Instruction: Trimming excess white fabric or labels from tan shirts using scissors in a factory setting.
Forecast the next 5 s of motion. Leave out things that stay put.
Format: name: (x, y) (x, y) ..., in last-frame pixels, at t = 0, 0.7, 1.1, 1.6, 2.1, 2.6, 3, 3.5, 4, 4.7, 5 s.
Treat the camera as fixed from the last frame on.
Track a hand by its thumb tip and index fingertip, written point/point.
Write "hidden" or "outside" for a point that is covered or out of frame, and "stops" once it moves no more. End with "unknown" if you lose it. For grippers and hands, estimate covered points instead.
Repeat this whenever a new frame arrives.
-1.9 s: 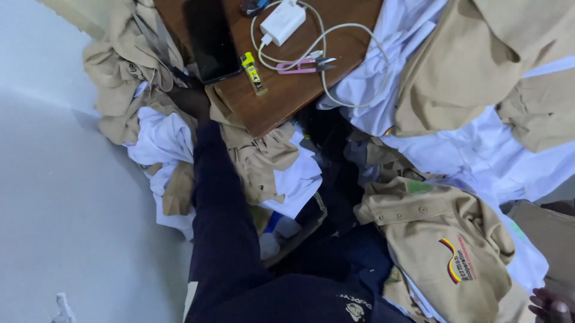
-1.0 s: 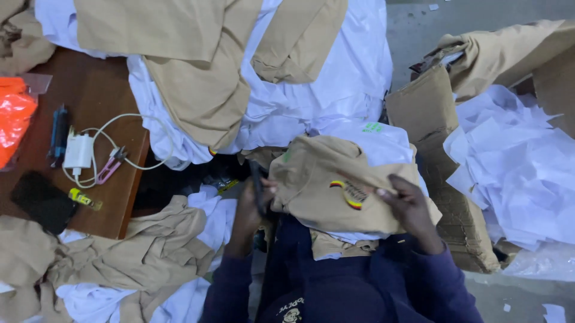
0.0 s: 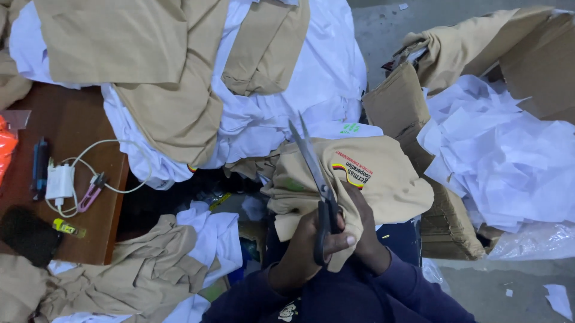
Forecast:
black-handled scissors: (324, 193) (276, 182) (285, 175) (323, 172) (293, 173) (295, 160) (318, 167) (308, 205) (308, 254) (328, 243) (331, 245)
tan embroidered polo shirt: (346, 184) (339, 187) (343, 186) (356, 160) (333, 171) (321, 165) (315, 164) (320, 166) (314, 165) (320, 165) (319, 167)
white backing sheet of the striped logo: hidden hidden hidden (345, 111) (351, 185) (355, 193) (375, 199) (383, 199) (377, 200) (379, 210) (381, 211)
left hand: (355, 240)/(341, 228) (308, 195)/(292, 178) (328, 191)/(323, 186) (355, 203)/(351, 175) (331, 190)/(319, 185) (330, 189)/(319, 181) (351, 199)/(340, 191) (319, 238)/(315, 236) (296, 286)/(290, 282) (314, 274)/(310, 269) (318, 269)/(331, 251)
right hand: (331, 208)/(333, 184) (342, 210)/(329, 189) (372, 187)/(350, 176) (363, 107)/(348, 103) (397, 165)/(366, 156) (386, 172)/(376, 166) (386, 201)/(387, 198) (378, 212)/(372, 216) (373, 210)/(366, 209) (367, 225)/(357, 229) (368, 228)/(357, 229)

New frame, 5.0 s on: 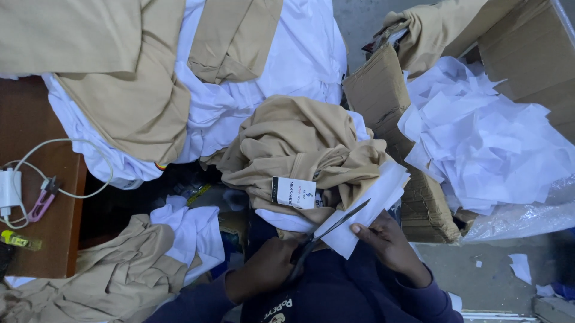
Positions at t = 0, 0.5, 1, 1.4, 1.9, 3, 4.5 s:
black-handled scissors: (314, 240) (318, 241) (314, 241) (320, 237) (331, 217) (272, 128) (282, 175)
tan embroidered polo shirt: (301, 154) (300, 153) (298, 154) (297, 155) (300, 154) (314, 160) (293, 150)
white backing sheet of the striped logo: (366, 206) (368, 198) (368, 194) (363, 196) (363, 201) (328, 181) (338, 170)
left hand: (301, 266)/(314, 246) (308, 271)/(305, 257) (299, 275)/(294, 266) (313, 267)/(316, 248) (326, 245)/(326, 236) (311, 151)/(299, 150) (311, 196)/(299, 193)
right hand: (352, 225)/(341, 225) (358, 215)/(355, 214) (361, 211)/(357, 209) (351, 218)/(347, 212) (342, 229)/(340, 228) (469, 153)/(476, 155) (362, 167)/(363, 165)

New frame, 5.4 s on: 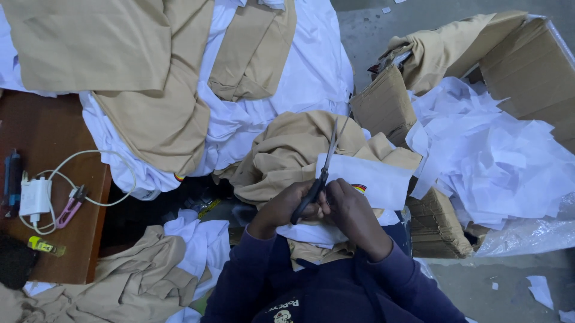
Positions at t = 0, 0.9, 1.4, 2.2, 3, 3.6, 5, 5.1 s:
black-handled scissors: (323, 175) (323, 239) (327, 237) (331, 230) (317, 241) (316, 241) (326, 235) (323, 233)
tan embroidered polo shirt: (305, 160) (313, 166) (313, 166) (317, 167) (319, 167) (313, 168) stops
white backing sheet of the striped logo: (367, 182) (393, 182) (386, 193) (389, 205) (404, 194) (386, 193) (370, 218) (365, 229)
left hand: (322, 210)/(324, 205) (314, 267)/(310, 257) (318, 270)/(314, 258) (324, 250)/(312, 254) (307, 262)/(296, 258) (312, 268)/(305, 238) (315, 261)/(310, 258) (306, 257)/(302, 247)
right hand: (328, 207)/(330, 201) (375, 195)/(365, 191) (362, 212)/(352, 215) (364, 219)/(355, 218) (394, 209)/(387, 210) (378, 209)/(369, 206) (354, 236)/(352, 237) (363, 226)/(354, 222)

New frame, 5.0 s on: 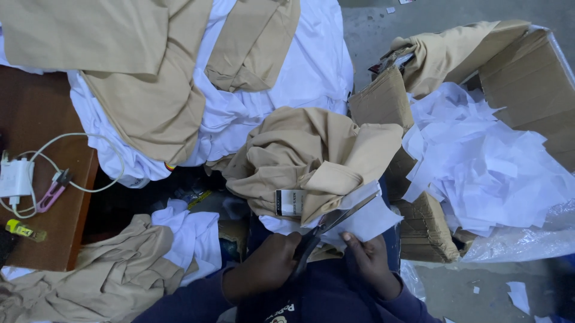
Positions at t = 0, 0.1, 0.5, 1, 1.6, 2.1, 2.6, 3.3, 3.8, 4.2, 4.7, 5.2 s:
black-handled scissors: (318, 231) (315, 229) (312, 238) (295, 231) (358, 223) (344, 203) (346, 203) (310, 207) (310, 249) (311, 237) (323, 224) (279, 207)
tan embroidered polo shirt: (310, 163) (311, 162) (316, 164) (321, 163) (323, 170) (326, 170) (324, 168) (311, 173) (314, 164) (304, 163) (298, 165) (310, 172)
white backing sheet of the striped logo: (364, 217) (358, 228) (368, 244) (392, 236) (393, 248) (373, 265) (367, 259) (413, 192) (393, 189) (381, 187) (374, 192) (454, 181)
left hand: (305, 257)/(301, 253) (296, 252)/(294, 242) (274, 244)/(282, 241) (276, 246)/(272, 239) (352, 257)/(354, 246) (357, 235)/(358, 216) (348, 237)/(351, 226) (322, 241)/(323, 243) (295, 282)/(292, 271) (305, 266)/(300, 256) (319, 255)/(315, 242) (295, 217)/(298, 209)
right hand: (347, 234)/(344, 235) (355, 225)/(347, 220) (365, 221)/(359, 214) (414, 230)/(401, 214) (381, 256)/(389, 234) (364, 240)/(359, 235) (405, 242)/(366, 216) (409, 192)/(389, 189) (381, 200)/(365, 193) (359, 207)/(356, 197) (356, 216)/(339, 207) (423, 201)/(407, 185)

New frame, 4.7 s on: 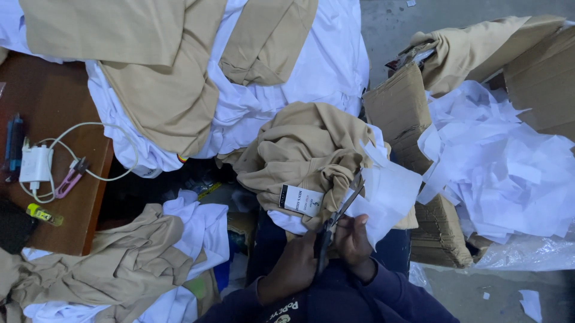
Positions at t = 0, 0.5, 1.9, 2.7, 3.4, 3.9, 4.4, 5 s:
black-handled scissors: (331, 224) (287, 206) (325, 193) (295, 168) (339, 181) (295, 174) (268, 156) (305, 174)
tan embroidered polo shirt: (307, 163) (320, 171) (328, 178) (312, 173) (310, 173) (318, 170) (308, 168) (311, 173)
white backing sheet of the striped logo: (385, 193) (469, 186) (528, 157) stops
white backing sheet of the blue-lettered logo: hidden hidden hidden (338, 236) (345, 208) (339, 201) (325, 203) (346, 203)
left hand: (326, 255)/(323, 242) (303, 216)/(306, 208) (339, 230)/(337, 219) (320, 183)/(316, 181) (333, 200)/(335, 190) (327, 212)/(320, 199) (297, 201)/(293, 185) (329, 222)/(326, 219)
right hand: (365, 216)/(348, 207) (436, 204)/(420, 187) (374, 224)/(406, 205) (346, 225)/(336, 214) (373, 191)/(363, 189) (336, 240)/(384, 199) (372, 236)/(367, 231) (356, 223)/(358, 220)

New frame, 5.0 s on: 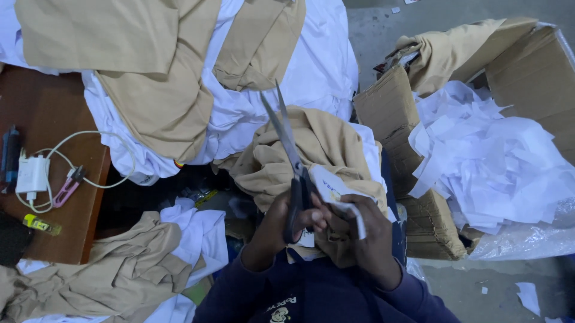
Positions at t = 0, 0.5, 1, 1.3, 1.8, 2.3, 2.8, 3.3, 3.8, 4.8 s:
black-handled scissors: (299, 170) (327, 154) (320, 202) (318, 239) (325, 224) (327, 215) (325, 208) (306, 219) (300, 232) (311, 233)
tan embroidered polo shirt: (305, 170) (307, 167) (309, 164) (302, 162) (302, 161) (300, 157) (298, 159) (308, 159) stops
white backing sheet of the blue-lettered logo: (340, 197) (363, 183) (388, 171) (381, 159) (377, 164) (370, 177) (357, 188) (356, 199) (367, 206) (339, 226)
left hand: (324, 214)/(321, 212) (346, 193)/(349, 183) (325, 222)/(323, 227) (308, 267)/(307, 266) (318, 256)/(315, 244) (325, 238)/(318, 229) (326, 231)/(324, 216) (276, 236)/(277, 233) (292, 250)/(282, 246) (306, 251)/(304, 240)
right hand: (350, 217)/(352, 214) (377, 213)/(371, 200) (379, 199)/(379, 184) (369, 190)/(380, 181) (367, 192)/(369, 182) (361, 200)/(360, 182) (349, 207)/(344, 191) (390, 190)/(355, 187) (370, 190)/(364, 181) (337, 228)/(329, 215)

